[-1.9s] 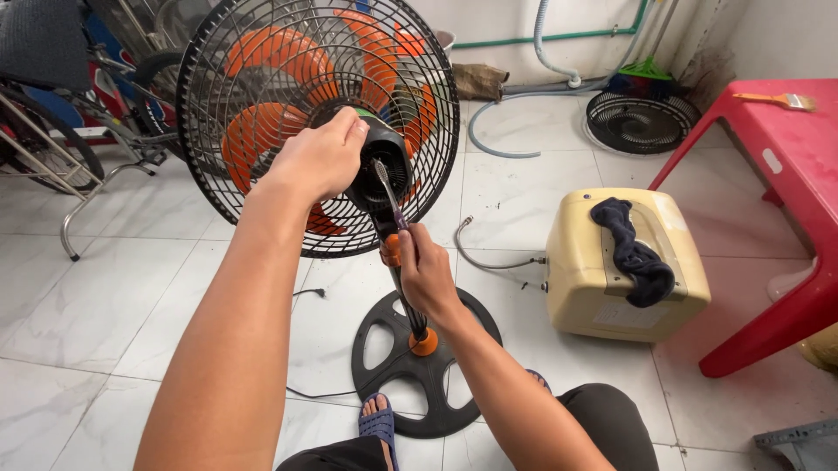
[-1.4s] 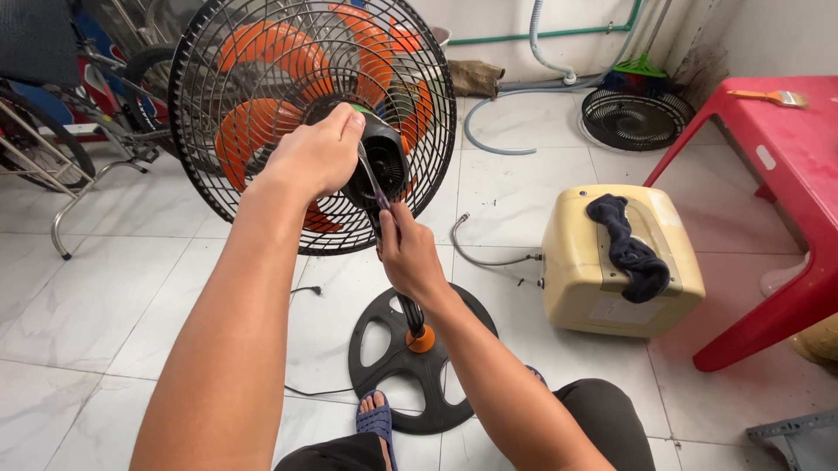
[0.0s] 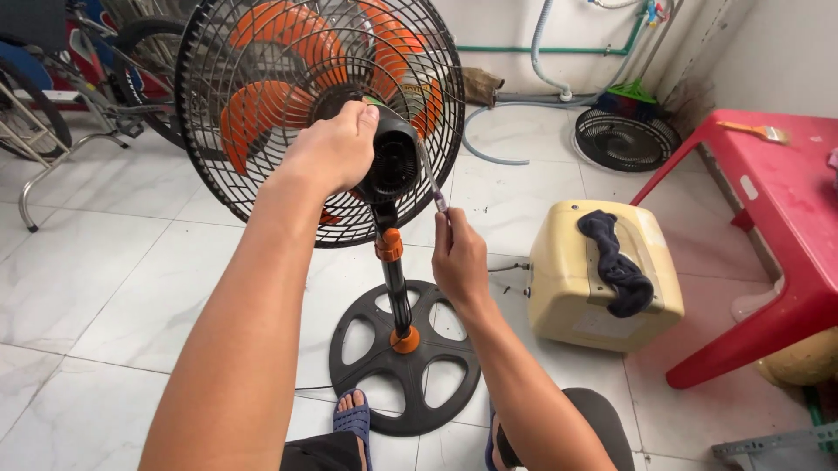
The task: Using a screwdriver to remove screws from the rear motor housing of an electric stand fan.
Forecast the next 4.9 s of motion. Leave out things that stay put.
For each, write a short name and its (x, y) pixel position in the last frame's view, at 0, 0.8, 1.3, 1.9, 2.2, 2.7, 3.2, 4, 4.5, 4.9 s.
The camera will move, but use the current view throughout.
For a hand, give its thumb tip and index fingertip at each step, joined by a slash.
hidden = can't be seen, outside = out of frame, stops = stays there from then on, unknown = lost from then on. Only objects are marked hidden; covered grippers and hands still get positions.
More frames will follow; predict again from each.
purple-handled toothbrush: (436, 191) (432, 196) (442, 176) (426, 213) (421, 220) (459, 208) (412, 221) (434, 190) (410, 203) (400, 203)
left hand: (370, 109)/(366, 113) (369, 111)/(366, 115) (367, 112)/(366, 116) (368, 112)/(365, 112) (372, 112)/(366, 113) (375, 112)/(363, 113) (376, 112)/(365, 114) (371, 109)/(363, 114) (375, 107)/(366, 115) (363, 87)/(367, 110)
right hand: (439, 220)/(433, 228) (437, 224)/(435, 228) (442, 207)/(440, 211) (437, 233)/(436, 238) (425, 243)/(425, 249) (451, 231)/(445, 232) (421, 239)/(419, 239) (427, 211)/(426, 209) (418, 227)/(416, 231) (407, 223)/(404, 233)

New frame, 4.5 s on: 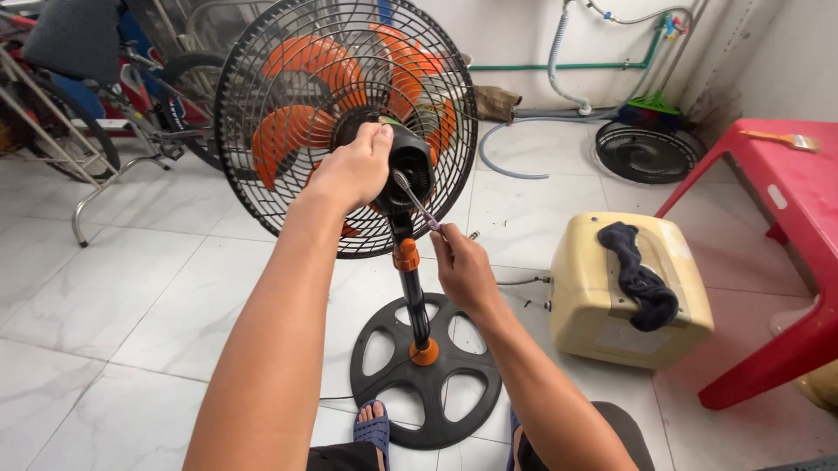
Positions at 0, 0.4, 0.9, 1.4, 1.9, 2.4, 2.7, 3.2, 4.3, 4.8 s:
purple-handled toothbrush: (424, 213) (415, 213) (426, 227) (423, 222) (424, 223) (416, 222) (412, 238) (425, 247) (434, 242) (443, 234)
left hand: (390, 125)/(382, 133) (378, 107)/(384, 128) (379, 107)/(389, 126) (390, 114)/(392, 127) (395, 115)/(391, 126) (391, 118)/(389, 126) (387, 117)/(387, 125) (383, 119)/(383, 140) stops
right hand: (432, 236)/(431, 240) (421, 232)/(419, 241) (433, 253)/(433, 264) (428, 246)/(429, 254) (429, 249)/(428, 258) (425, 248)/(423, 259) (426, 257)/(425, 266) (436, 267)/(438, 278) (443, 262)/(449, 283) (450, 256)/(456, 275)

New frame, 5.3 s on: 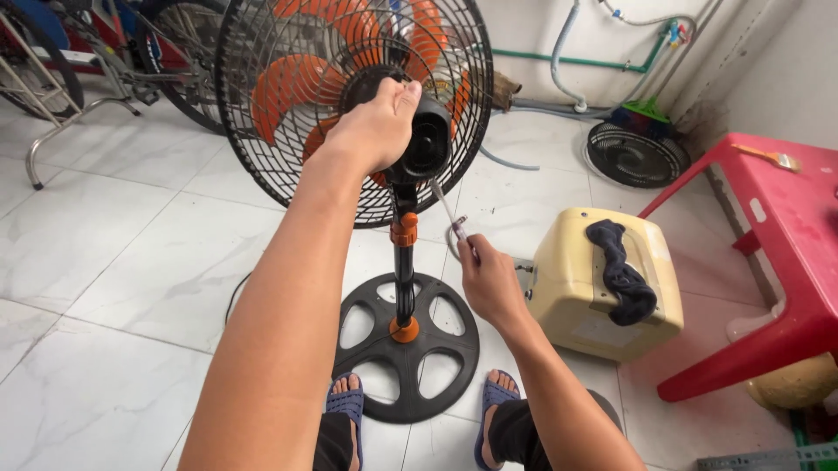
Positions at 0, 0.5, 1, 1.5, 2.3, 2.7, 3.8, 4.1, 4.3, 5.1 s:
purple-handled toothbrush: (453, 222) (440, 206) (433, 197) (418, 201) (426, 178) (451, 164) (440, 190) (469, 182) (475, 204) (450, 192)
left hand: (411, 78)/(399, 89) (413, 79)/(402, 86) (408, 76)/(399, 88) (408, 75)/(399, 88) (407, 66)/(395, 90) (405, 64)/(396, 85) (398, 79)/(392, 104) (387, 112)/(387, 90) (383, 121)/(392, 85) (383, 120)/(401, 88)
right hand: (459, 238)/(465, 263) (444, 233)/(448, 252) (438, 224)/(439, 240) (428, 221)/(430, 237) (430, 205)/(423, 218) (451, 190)/(446, 210) (447, 215)/(446, 227) (472, 208)/(466, 214) (479, 229)/(467, 222) (462, 223)/(452, 207)

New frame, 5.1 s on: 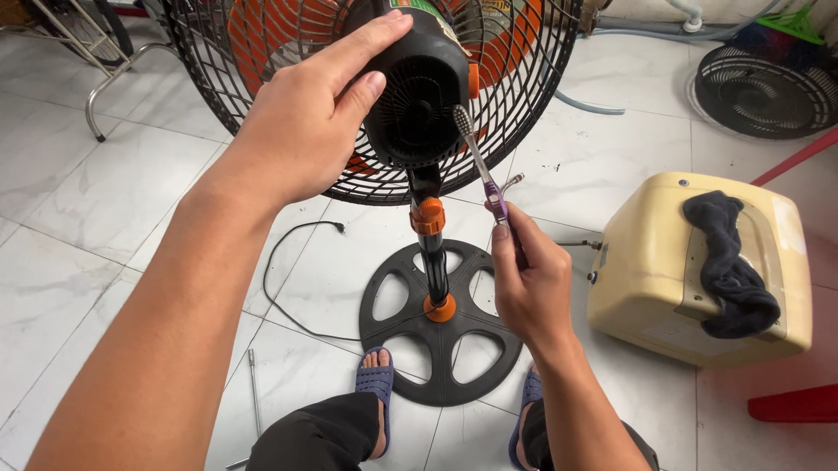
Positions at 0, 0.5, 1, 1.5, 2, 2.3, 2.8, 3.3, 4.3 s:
purple-handled toothbrush: (488, 183) (509, 184) (479, 202) (492, 198) (486, 202) (495, 200) (497, 199) (491, 205) (500, 213)
left hand: (373, 79)/(405, 20) (375, 82)/(408, 23) (379, 83)/(410, 22) (385, 83)/(416, 23) (388, 83)/(419, 24) (389, 86)/(421, 25) (389, 87)/(422, 26) stops
right hand: (502, 231)/(491, 205) (511, 234)/(502, 205) (496, 244)/(486, 219) (504, 243)/(494, 223) (503, 248)/(489, 222) (513, 246)/(494, 228) (516, 249)/(496, 228) (510, 255)/(492, 236) (521, 262)/(502, 241)

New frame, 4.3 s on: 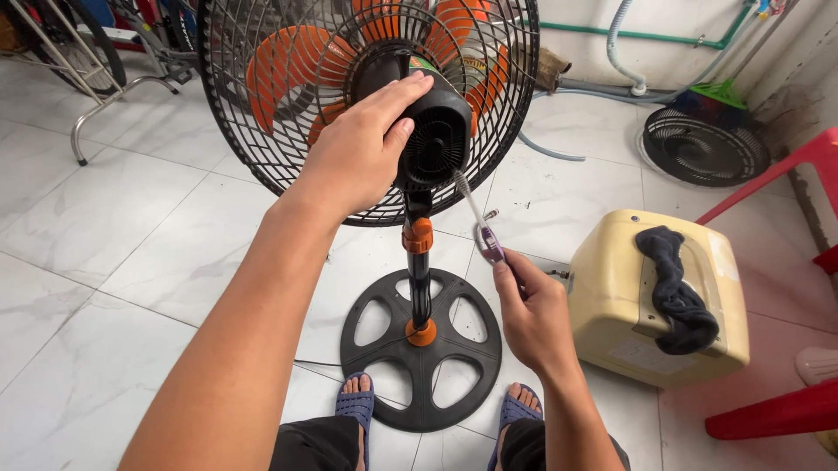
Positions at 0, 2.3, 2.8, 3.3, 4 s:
purple-handled toothbrush: (482, 226) (458, 246) (446, 239) (428, 230) (445, 236)
right hand: (499, 266)/(483, 251) (459, 267)/(451, 278) (455, 262)/(447, 244) (451, 293)/(444, 256) (452, 268)/(438, 264)

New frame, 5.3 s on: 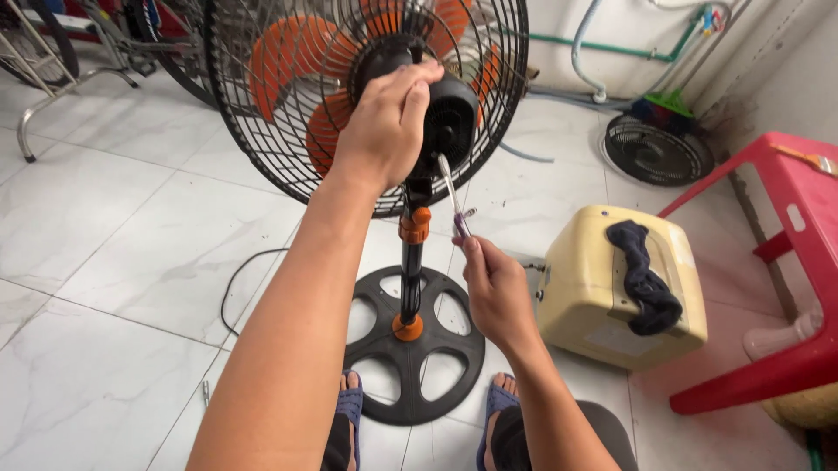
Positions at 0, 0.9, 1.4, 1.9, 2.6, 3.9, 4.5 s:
purple-handled toothbrush: (457, 213) (457, 207) (452, 194) (449, 186) (446, 185) (426, 203) (433, 201)
right hand: (472, 240)/(451, 246) (467, 234)/(448, 236) (464, 225)/(445, 226) (461, 219)/(442, 218) (454, 219)/(436, 224) (437, 230)/(409, 235) (440, 223)/(416, 230)

